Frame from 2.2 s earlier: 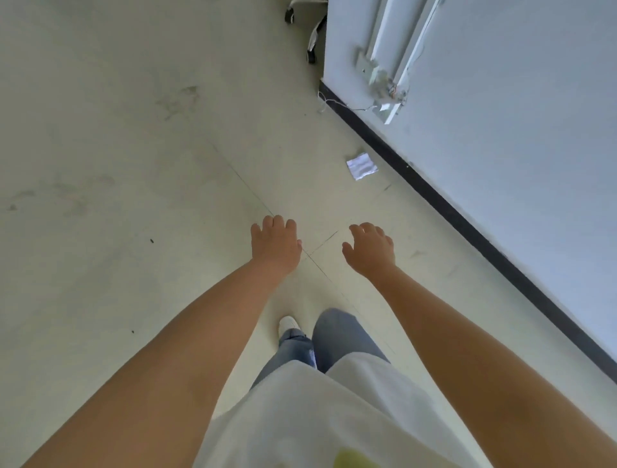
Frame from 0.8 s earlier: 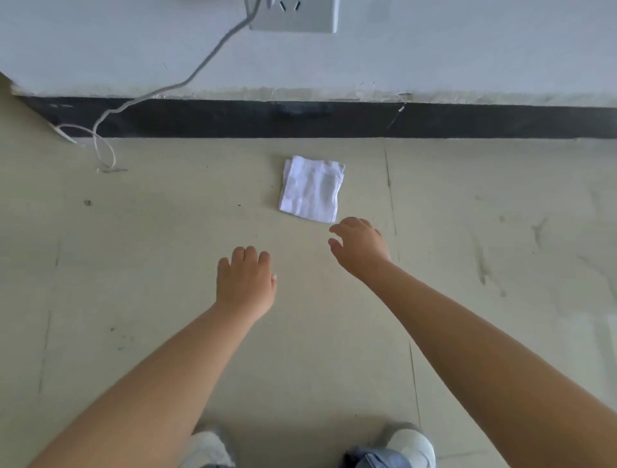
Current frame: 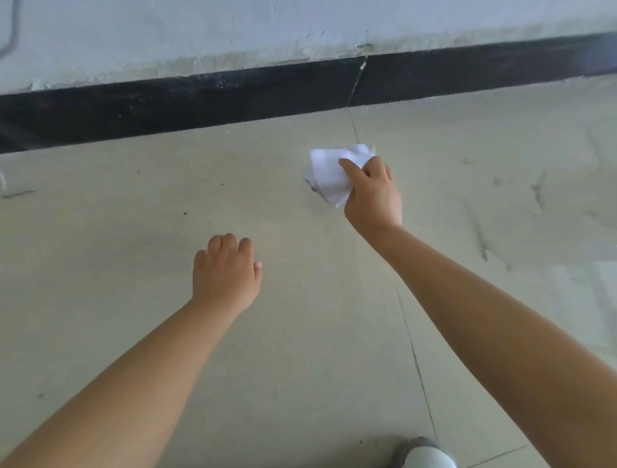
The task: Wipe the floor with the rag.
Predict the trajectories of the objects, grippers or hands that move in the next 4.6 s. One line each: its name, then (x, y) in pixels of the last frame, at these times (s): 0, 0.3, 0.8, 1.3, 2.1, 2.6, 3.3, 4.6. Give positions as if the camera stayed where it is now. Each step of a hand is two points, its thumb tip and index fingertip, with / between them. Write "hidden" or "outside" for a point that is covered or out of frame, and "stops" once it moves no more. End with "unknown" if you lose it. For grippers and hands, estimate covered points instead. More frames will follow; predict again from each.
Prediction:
white folded rag: (339, 174) (368, 201) (483, 265) (473, 207) (460, 184) (527, 239) (421, 257) (422, 194)
left hand: (255, 256)/(241, 246) (283, 261)/(269, 251) (346, 244)/(332, 231) (365, 240)/(350, 225) (316, 295)/(313, 265) (331, 288)/(313, 264) (361, 255)/(349, 243) (397, 220)/(385, 233)
right hand: (359, 190)/(343, 160) (357, 214)/(353, 200) (474, 305)/(466, 294) (455, 215)/(458, 193) (445, 193)/(439, 174) (511, 243)/(510, 218) (418, 288)/(409, 278) (429, 194)/(411, 189)

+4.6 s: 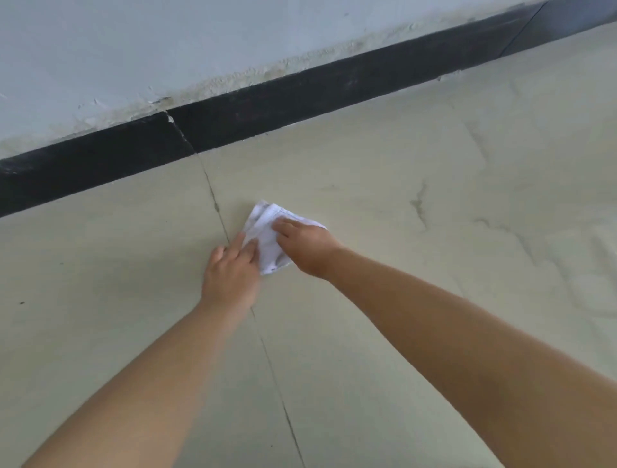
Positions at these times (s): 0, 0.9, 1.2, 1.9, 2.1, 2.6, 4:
white folded rag: (277, 236) (398, 206) (407, 200) (418, 181) (372, 175) (437, 261) (466, 303)
left hand: (244, 273)/(249, 283) (388, 227)/(381, 198) (398, 219)/(399, 194) (410, 191)/(402, 171) (365, 196)/(352, 177) (431, 271)/(413, 264) (454, 318)/(437, 332)
right hand: (285, 235)/(274, 229) (418, 220)/(401, 197) (432, 217)/(413, 193) (439, 202)/(426, 174) (384, 188)/(374, 166) (470, 300)/(448, 286) (486, 332)/(491, 331)

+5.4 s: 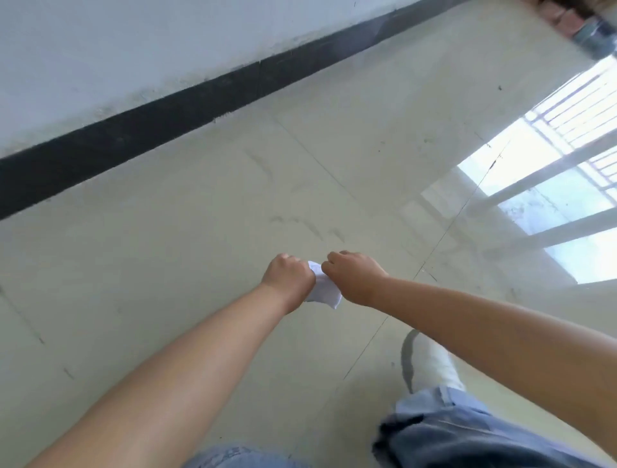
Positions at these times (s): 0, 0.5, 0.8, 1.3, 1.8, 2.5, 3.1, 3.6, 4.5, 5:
white folded rag: (323, 283) (344, 269) (385, 256) (314, 244) (358, 196) (367, 222) (291, 226) (332, 184) (295, 146) (209, 174)
left hand: (292, 273)/(300, 270) (326, 277)/(325, 273) (379, 277)/(382, 289) (316, 288)/(321, 276) (359, 212)/(361, 227) (352, 225)/(345, 226) (281, 227)/(275, 228) (327, 215)/(322, 207) (283, 175)/(283, 173) (195, 184)/(193, 189)
right hand: (339, 268)/(326, 263) (380, 279)/(370, 273) (411, 270)/(401, 268) (343, 269)/(333, 257) (372, 203)/(360, 201) (396, 240)/(388, 226) (307, 219)/(293, 221) (340, 186)/(347, 191) (313, 151)/(301, 152) (229, 167)/(218, 165)

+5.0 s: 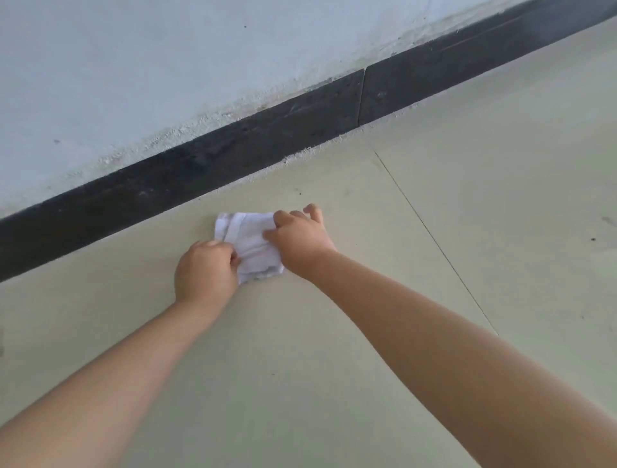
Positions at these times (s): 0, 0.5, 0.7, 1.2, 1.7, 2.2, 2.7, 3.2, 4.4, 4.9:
white folded rag: (251, 245) (460, 196) (457, 270) (270, 213) (295, 339) (440, 430) (550, 291) outside outside outside
left hand: (225, 260)/(225, 264) (427, 194)/(431, 192) (409, 271)/(405, 293) (246, 224)/(254, 219) (255, 377)/(250, 397) (396, 424)/(401, 407) (528, 302)/(513, 294) outside/(591, 387) (608, 311)/(597, 307) outside
right hand: (280, 239)/(269, 231) (483, 207)/(471, 203) (490, 319)/(465, 301) (293, 212)/(282, 202) (350, 382)/(322, 366) outside outside/(579, 290) outside outside outside

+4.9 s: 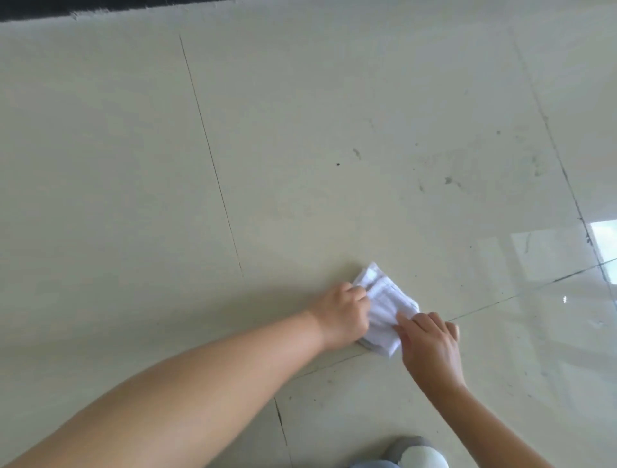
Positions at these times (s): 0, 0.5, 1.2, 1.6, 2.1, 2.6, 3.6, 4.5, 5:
white folded rag: (384, 310) (297, 241) (233, 199) (141, 255) (286, 208) (415, 162) (438, 184) (465, 192) (405, 116)
left hand: (346, 312)/(332, 325) (266, 255)/(256, 269) (201, 245)/(196, 226) (92, 283)/(98, 303) (251, 254)/(250, 237) (397, 162)/(389, 166) (423, 243)/(428, 220) (447, 208)/(438, 210) (383, 119)/(374, 122)
right hand: (410, 360)/(403, 346) (333, 254)/(318, 260) (270, 191)/(263, 190) (203, 304)/(178, 282) (339, 246)/(321, 230) (462, 195)/(450, 179) (468, 218)/(458, 210) (506, 220)/(488, 214) (430, 131)/(425, 122)

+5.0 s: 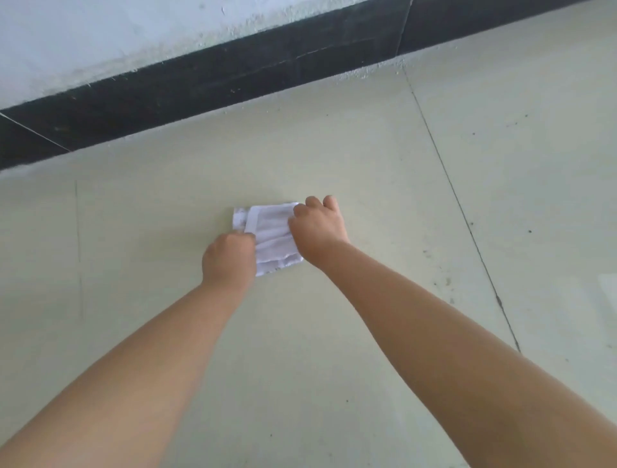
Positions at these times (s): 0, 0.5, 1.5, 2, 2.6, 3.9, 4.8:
white folded rag: (271, 237) (462, 288) (527, 344) (362, 239) (346, 174) (300, 260) hidden
left hand: (235, 249)/(239, 246) (427, 283)/(430, 278) (473, 346)/(482, 332) (325, 244)/(327, 239) (321, 184)/(318, 180) (259, 294)/(262, 296) unknown
right hand: (305, 251)/(299, 240) (509, 323)/(490, 316) (568, 377)/(545, 353) (402, 291)/(394, 267) (378, 173)/(373, 167) (347, 291)/(332, 283) unknown

